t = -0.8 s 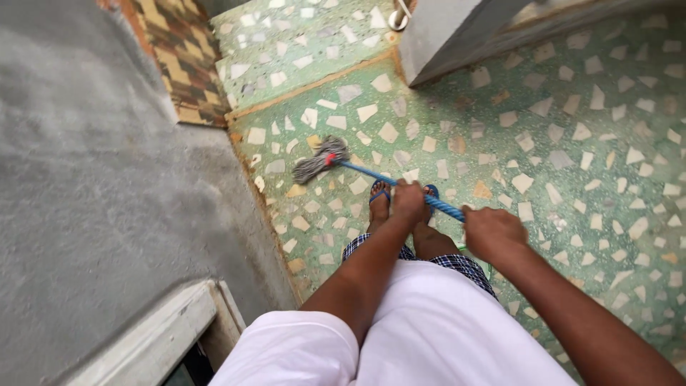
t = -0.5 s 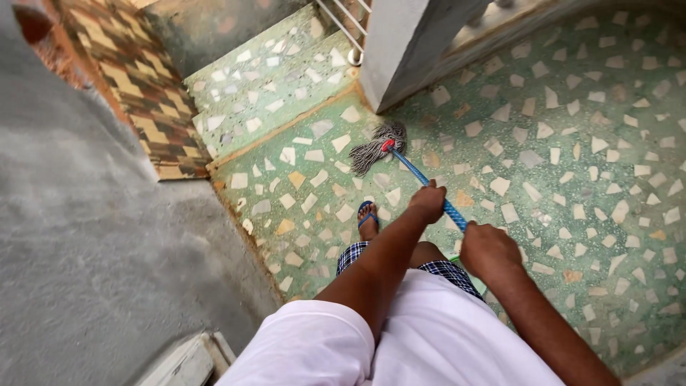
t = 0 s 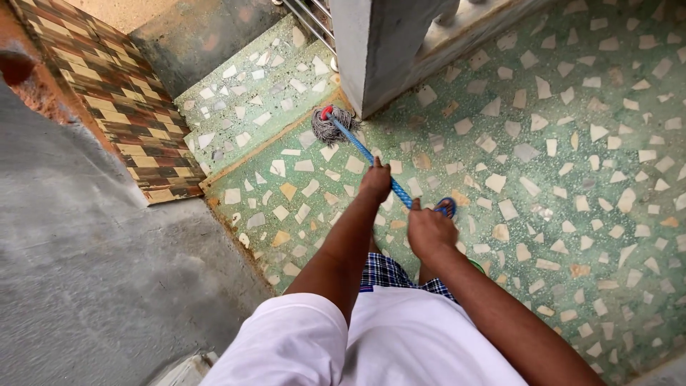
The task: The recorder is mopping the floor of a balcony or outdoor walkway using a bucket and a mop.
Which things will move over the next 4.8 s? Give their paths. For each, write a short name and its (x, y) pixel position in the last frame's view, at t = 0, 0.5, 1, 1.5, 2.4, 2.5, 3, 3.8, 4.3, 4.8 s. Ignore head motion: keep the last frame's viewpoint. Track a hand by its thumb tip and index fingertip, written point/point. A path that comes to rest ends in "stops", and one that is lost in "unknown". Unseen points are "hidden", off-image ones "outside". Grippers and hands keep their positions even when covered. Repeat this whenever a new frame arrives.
string mop with blue handle: (355, 142) (445, 150) (465, 125) (596, 31) (622, 16) outside (564, 81) (619, 47) (523, 105) (521, 107)
left hand: (384, 178)/(384, 168) (482, 193)/(481, 177) (492, 134)/(490, 146) (616, 84)/(613, 78) (662, 56)/(651, 46) outside/(683, 35) (588, 103)/(577, 102) (655, 80)/(652, 74) (555, 132)/(548, 127) (552, 139)/(534, 127)
right hand: (418, 220)/(418, 198) (554, 218)/(544, 202) (603, 142)/(575, 132) outside outside outside outside outside (657, 121)/(644, 118) (679, 115)/(634, 107)

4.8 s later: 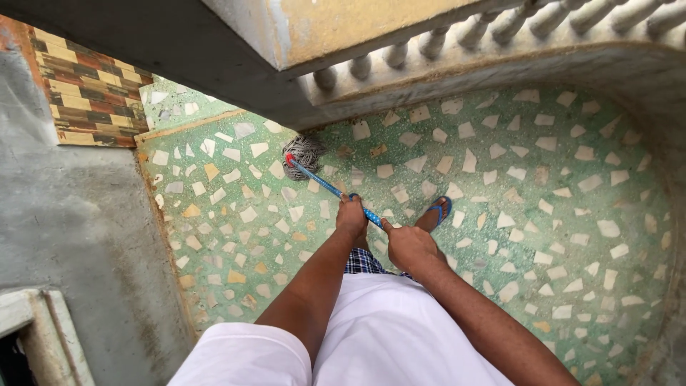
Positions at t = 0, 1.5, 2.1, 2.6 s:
string mop with blue handle: (319, 180) (433, 172) (559, 156) (371, 182)
left hand: (364, 216)/(357, 199) (481, 203)/(470, 199) (591, 215)/(574, 209) (416, 210)/(408, 208)
right hand: (400, 241)/(383, 219) (548, 217)/(525, 204) (637, 253)/(634, 251) (459, 238)/(452, 232)

